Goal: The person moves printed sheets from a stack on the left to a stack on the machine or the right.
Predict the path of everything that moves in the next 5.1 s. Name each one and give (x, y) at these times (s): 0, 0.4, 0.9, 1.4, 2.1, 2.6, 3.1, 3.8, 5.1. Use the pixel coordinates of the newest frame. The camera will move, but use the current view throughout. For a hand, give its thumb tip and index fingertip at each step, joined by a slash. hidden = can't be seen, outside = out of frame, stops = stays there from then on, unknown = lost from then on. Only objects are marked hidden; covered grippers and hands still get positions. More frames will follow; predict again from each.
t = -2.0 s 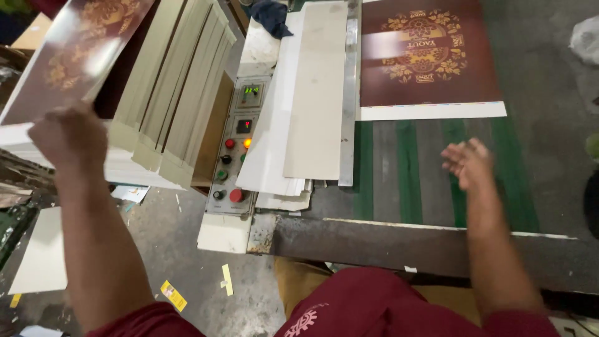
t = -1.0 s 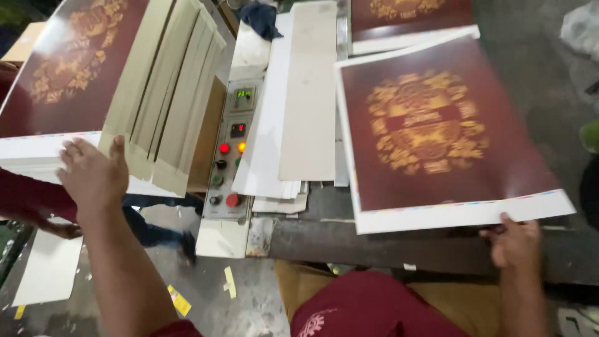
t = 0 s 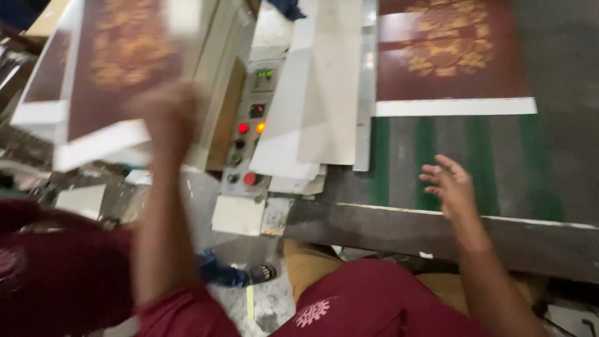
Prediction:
maroon printed sheet with gold emblem: (126, 47) (291, 91) (435, 123) (462, 103) (457, 2) (457, 2) (457, 2) hidden hidden
maroon printed sheet with gold emblem: (47, 67) (47, 67) (47, 67) (122, 39) (216, 24) (379, 110) (466, 138) (449, 79) (449, 79)
maroon printed sheet with gold emblem: hidden hidden hidden hidden (67, 19) (67, 19) (99, 31) (98, 35) (448, 135)
left hand: (186, 97)/(185, 104) (394, 182)/(380, 177) (135, 97)/(103, 101) (114, 77)/(104, 91) (326, 114)/(321, 117) (242, 95)/(241, 90) (126, 87)/(110, 97) (104, 74)/(94, 89) (134, 78)/(110, 94)
right hand: (436, 168)/(438, 157) (377, 187)/(373, 178) (512, 218)/(523, 207) (516, 184)/(523, 176) (406, 165)/(407, 146) (453, 193)/(459, 181) (531, 240)/(543, 227) (508, 184)/(510, 180) (526, 244)/(536, 232)

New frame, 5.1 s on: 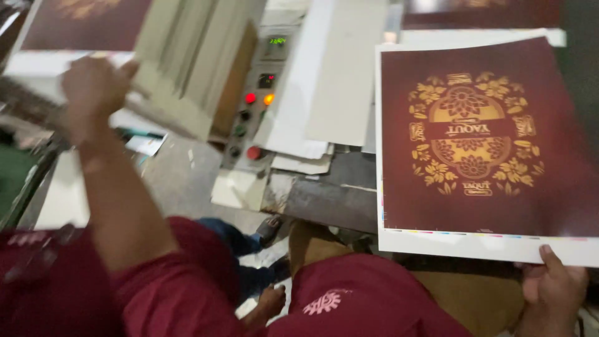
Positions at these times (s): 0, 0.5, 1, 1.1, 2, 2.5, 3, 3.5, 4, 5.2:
maroon printed sheet with gold emblem: (471, 136) (481, 113) (472, 55) (472, 55) (472, 55) (472, 55) hidden hidden hidden hidden
maroon printed sheet with gold emblem: (84, 19) outside outside (96, 13) (405, 119) (501, 119) (488, 60) (419, 43) stops
maroon printed sheet with gold emblem: hidden hidden hidden hidden (64, 34) outside outside (162, 47) (395, 91) outside
maroon printed sheet with gold emblem: hidden hidden hidden hidden hidden hidden hidden outside outside (79, 2)
left hand: (139, 62)/(114, 78) (114, 69)/(106, 77) (98, 65)/(99, 74) (127, 72)/(128, 85) (154, 54)/(122, 42) (97, 52)/(89, 59) (101, 67)/(102, 73) (263, 93)/(263, 93) (270, 89)/(272, 81) (94, 48)/(93, 54)
right hand: (541, 251)/(553, 239) (534, 214)/(548, 204) (514, 167)/(529, 161) (495, 177)/(508, 169) (491, 210)/(496, 201) (569, 237)/(575, 228) (533, 146)/(532, 139) (420, 178)/(419, 161) (459, 186)/(464, 176) (518, 174)/(524, 166)

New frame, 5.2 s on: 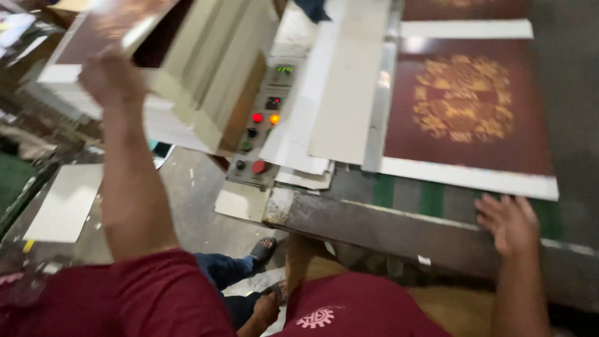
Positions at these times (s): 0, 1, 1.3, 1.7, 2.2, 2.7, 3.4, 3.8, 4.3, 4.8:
maroon printed sheet with gold emblem: (114, 21) (393, 145) (423, 138) (481, 124) (467, 65) (467, 65) (467, 65) (467, 65) hidden hidden
maroon printed sheet with gold emblem: hidden (99, 53) (99, 53) (131, 12) (196, 35) (335, 113) (477, 171) (491, 147) (448, 98) (448, 98)
maroon printed sheet with gold emblem: hidden hidden hidden hidden (108, 34) (108, 34) (136, 23) (152, 15) (134, 29) (308, 106)
left hand: (120, 61)/(118, 66) (182, 68)/(163, 60) (163, 72)/(133, 81) (122, 45)/(106, 49) (239, 86)/(235, 100) (401, 173)/(392, 161) (157, 74)/(123, 79) (148, 76)/(138, 81) (136, 81)/(134, 92) (413, 190)/(394, 178)
right hand: (502, 197)/(508, 191) (480, 237)/(487, 223) unknown

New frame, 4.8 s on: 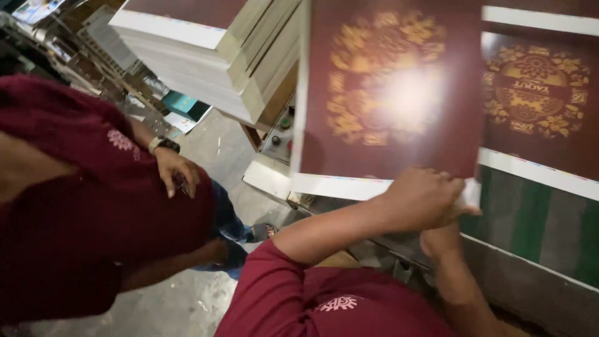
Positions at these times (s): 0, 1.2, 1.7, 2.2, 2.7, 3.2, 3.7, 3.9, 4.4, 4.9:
maroon printed sheet with gold emblem: (388, 80) (581, 167) (583, 135) (592, 57) (592, 57) (592, 57) (592, 57) hidden hidden hidden
maroon printed sheet with gold emblem: (183, 11) outside outside outside (193, 32) (448, 85) (589, 145) (575, 123) (576, 63) (576, 63)
maroon printed sheet with gold emblem: hidden hidden hidden hidden (142, 16) (142, 16) outside outside outside (428, 70)
left hand: (459, 199)/(439, 182) (184, 12)/(178, 17) (205, 19)/(187, 27) (201, 20)/(187, 18) outside (341, 74)/(343, 61) (229, 28)/(215, 36) (227, 31)/(216, 42) (249, 40)/(245, 48) (482, 206)/(468, 179)
right hand: (422, 201)/(425, 188) (569, 305)/(591, 294) (565, 231)/(571, 225) (513, 274)/(518, 261) (421, 196)/(426, 174) (488, 226)/(495, 223) (565, 275)/(585, 269) (554, 230)/(566, 225) (526, 198)/(542, 197) (432, 202)/(440, 189)

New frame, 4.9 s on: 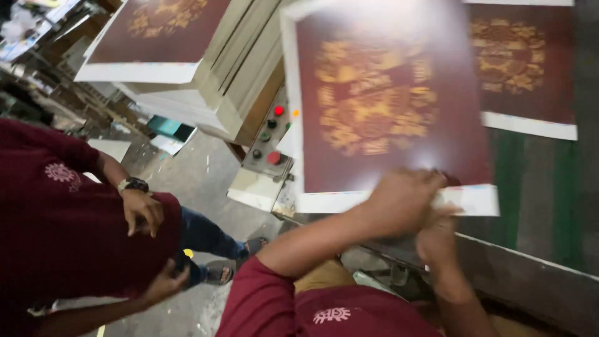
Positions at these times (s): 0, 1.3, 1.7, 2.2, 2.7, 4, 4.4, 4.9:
maroon printed sheet with gold emblem: (374, 94) (462, 125) (462, 125) (462, 125) hidden hidden hidden hidden
maroon printed sheet with gold emblem: (159, 23) (172, 43) (336, 106) (440, 146) (494, 202) (493, 1) stops
maroon printed sheet with gold emblem: hidden (107, 33) (107, 33) (107, 33) (107, 33) (107, 33) (107, 33) outside
left hand: (453, 211)/(437, 185) (226, 90)/(223, 94) (445, 195)/(436, 194) (368, 277)/(367, 270) (334, 259)/(330, 245) (359, 299)/(353, 288) (179, 46)/(125, 14) (160, 46)/(146, 46)
right hand: (412, 206)/(419, 192) (518, 230)/(527, 225) (407, 213)/(413, 192) (509, 245)/(511, 234) (556, 314)/(547, 305) (508, 201)/(525, 187) (486, 229)/(492, 209) (422, 214)/(418, 200)

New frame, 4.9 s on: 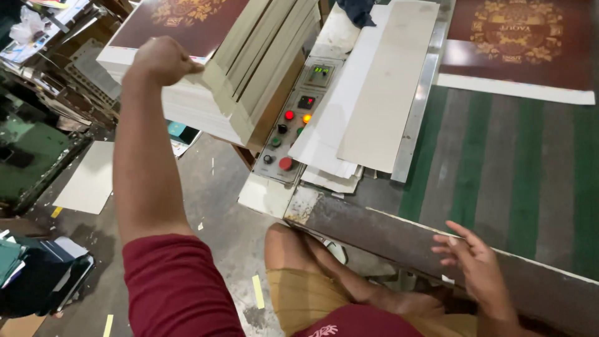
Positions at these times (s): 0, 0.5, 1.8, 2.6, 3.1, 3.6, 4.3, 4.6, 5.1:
maroon printed sheet with gold emblem: (183, 19) (287, 49) (533, 45) (533, 45) hidden hidden hidden hidden hidden
maroon printed sheet with gold emblem: hidden (186, 14) outside (532, 89) (551, 101) (576, 41) (576, 41) hidden hidden
maroon printed sheet with gold emblem: hidden hidden hidden outside (208, 2) outside (434, 107) (515, 141) (530, 123)
maroon printed sheet with gold emblem: hidden hidden hidden hidden hidden hidden outside outside (202, 4)
left hand: (202, 68)/(189, 67) (394, 136)/(389, 133) (181, 48)/(176, 58) (248, 54)/(247, 51) (201, 63)/(187, 71) (201, 34)/(194, 42) (325, 89)/(330, 79) (210, 58)/(185, 56) (184, 56)/(171, 67)
right hand: (453, 239)/(448, 223) (365, 191)/(381, 146) (529, 134)/(545, 134) (544, 205)/(563, 195) (570, 203)/(580, 197) (531, 175)/(545, 172) (492, 209)/(502, 198) (578, 254)/(592, 250) (577, 222)/outside

